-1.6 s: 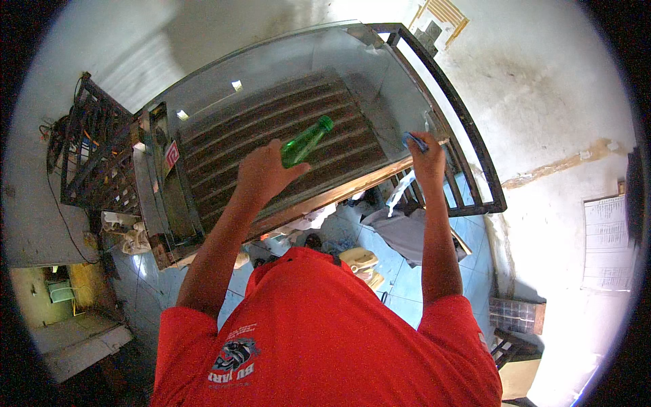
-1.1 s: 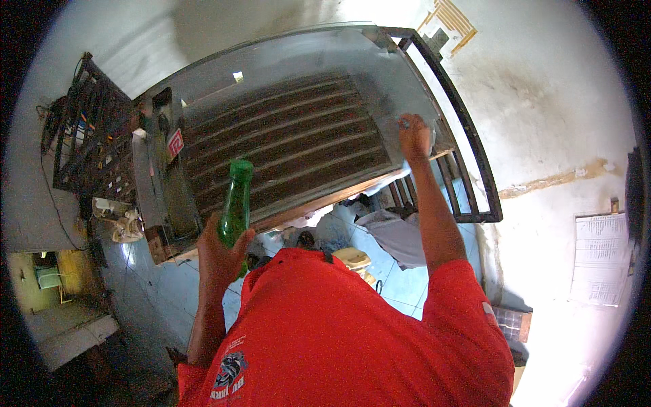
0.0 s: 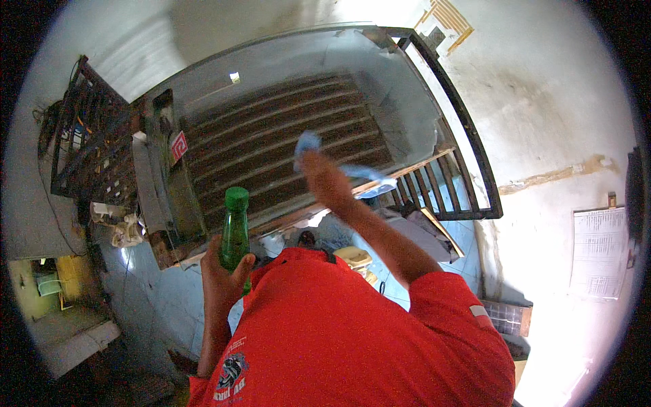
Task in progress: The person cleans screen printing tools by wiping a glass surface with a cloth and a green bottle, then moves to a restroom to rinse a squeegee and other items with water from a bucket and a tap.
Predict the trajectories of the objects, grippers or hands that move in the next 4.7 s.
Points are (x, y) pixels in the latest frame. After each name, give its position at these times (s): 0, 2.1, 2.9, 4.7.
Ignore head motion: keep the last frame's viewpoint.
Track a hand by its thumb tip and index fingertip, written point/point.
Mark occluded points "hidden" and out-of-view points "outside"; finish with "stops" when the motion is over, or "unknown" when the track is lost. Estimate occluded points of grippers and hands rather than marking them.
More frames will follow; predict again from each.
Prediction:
green plastic bottle: (235, 236) (227, 271) hidden hidden
blue cloth rag: (308, 149) (362, 305) (340, 352) (310, 321)
left hand: (251, 255)/(228, 239) (236, 276)/(229, 265) unknown
right hand: (314, 171)/(310, 156) (366, 310)/(367, 300) (349, 352)/(345, 347) (324, 326)/(318, 319)

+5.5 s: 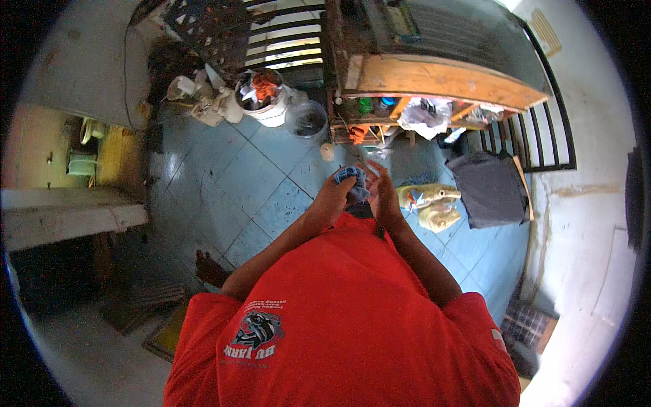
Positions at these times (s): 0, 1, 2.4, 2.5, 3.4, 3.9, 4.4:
blue cloth rag: (352, 183) (328, 151) (245, 92) (245, 92) (245, 92) (245, 92) hidden
left hand: (358, 186)/(360, 179) (319, 153)/(308, 137) (247, 131)/(249, 126) (251, 159)/(250, 155) (303, 209)/(298, 214) (354, 177)/(348, 176) (361, 205)/(359, 195)
right hand: (382, 171)/(365, 165) (316, 128)/(306, 139) (351, 272)/(353, 267) (348, 287)/(348, 284) (386, 288)/(392, 288) (396, 251)/(408, 254) (401, 211)/(414, 208)

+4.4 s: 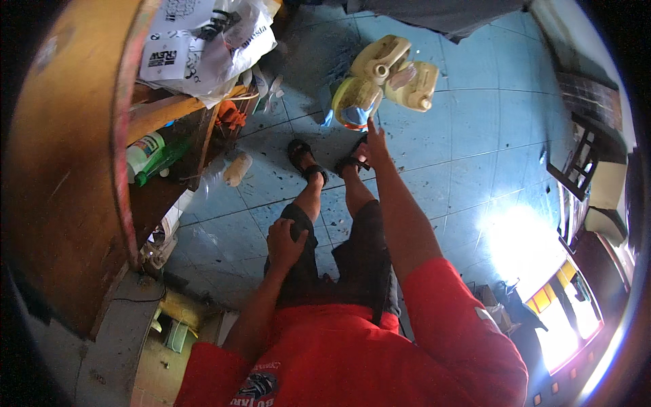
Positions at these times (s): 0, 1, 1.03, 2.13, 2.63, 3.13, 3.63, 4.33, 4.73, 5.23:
light blue cloth rag: (353, 116) (390, 168) (392, 168) (336, 184) (211, 87) (204, 58) (218, 71) stops
left hand: (304, 232)/(291, 222) (337, 68)/(355, 48) (337, 69)/(354, 50) (326, 174)/(333, 165) (208, 81)/(208, 76) (219, 62)/(178, 71) (271, 286)/(269, 283) (275, 280)/(279, 279) (298, 311)/(302, 308) (343, 306)/(347, 301)
right hand: (357, 147)/(369, 121) (393, 175)/(398, 165) (393, 175)/(399, 165) (341, 195)/(348, 173) (351, 207)/(358, 184) (391, 245)/(397, 231) (402, 235)/(405, 239) (129, 284)/(82, 213) unknown

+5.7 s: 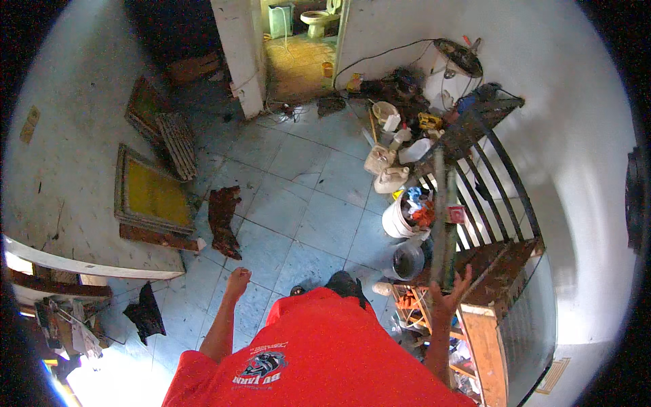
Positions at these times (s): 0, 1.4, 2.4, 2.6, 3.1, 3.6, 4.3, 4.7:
long metal scoop coater tray with pink card: (445, 219) (307, 40) outside outside outside outside (303, 17) (294, 28)
left hand: (246, 274)/(246, 275) (243, 88)/(242, 93) (266, 54)/(264, 58) (264, 48)/(262, 51) (266, 32)/(264, 35) (291, 20)/(292, 23) (311, 20)/(302, 25) (309, 21)/(299, 25)
right hand: (433, 283)/(466, 264) (315, 56)/(328, 44) (320, 4)/outside outside outside outside (313, 17)/(311, 15) (306, 29)/(304, 25)

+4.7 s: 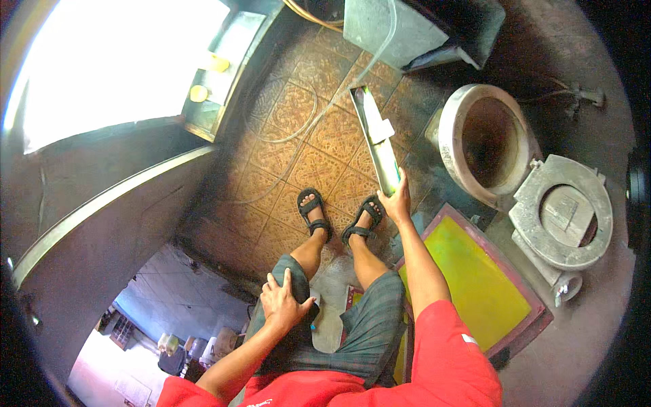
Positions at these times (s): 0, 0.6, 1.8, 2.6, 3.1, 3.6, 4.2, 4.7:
long metal scoop coater tray with pink card: (376, 139) (370, 126) (376, 124) stops
orange water dipper: (288, 279) (288, 279) (288, 279) (288, 279) (288, 279) (286, 278) (282, 244) (370, 170)
white sponge: hidden hidden (273, 290) (286, 283) (291, 280) (285, 316) (296, 300) (292, 303)
left hand: (312, 299)/(286, 269) (314, 301)/(285, 272) (306, 302)/(306, 300) (296, 271)/(295, 270) (288, 282)/(290, 277) (282, 318)/(285, 313) (292, 302)/(288, 300) (291, 307)/(282, 300)
right hand: (381, 192)/(403, 169) (390, 170)/(403, 145) (393, 292)/(394, 269) (388, 293)/(381, 275) (374, 289)/(368, 274) (302, 269)/(302, 260) (315, 252)/(319, 256) (398, 203)/(396, 207)

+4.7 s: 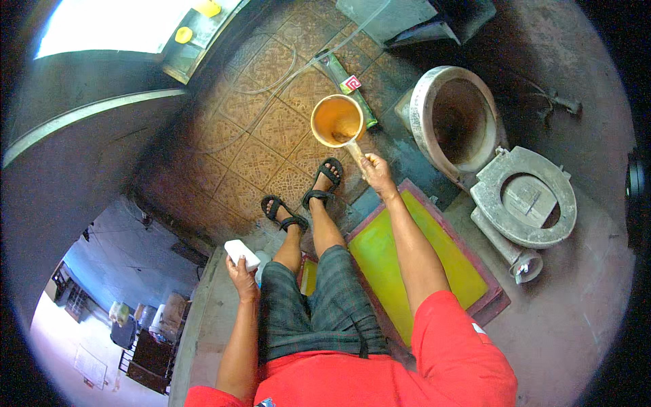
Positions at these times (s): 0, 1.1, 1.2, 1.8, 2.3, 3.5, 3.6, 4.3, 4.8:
orange water dipper: (338, 120) (392, 148) (395, 151) (424, 147) (505, 92) outside outside outside outside
white sponge: (242, 254) (226, 280) (219, 282) (174, 263) (123, 221) (363, 53) (363, 55) (358, 28) (250, 46)
left hand: (241, 256)/(232, 250) (225, 283)/(216, 275) (219, 285)/(209, 277) (170, 267)/(163, 258) (105, 235)/(112, 214) (378, 49)/(369, 66) (375, 50)/(368, 66) (373, 3)/(361, 16) (245, 0)/(273, 19)
right hand: (361, 158)/(359, 163) (383, 160)/(383, 166) (383, 163)/(383, 168) (391, 168)/(398, 168) (458, 137)/(460, 141) (459, 15)/(465, 18) (458, 16)/(464, 19) (429, 6)/(425, 15) outside/(450, 1)

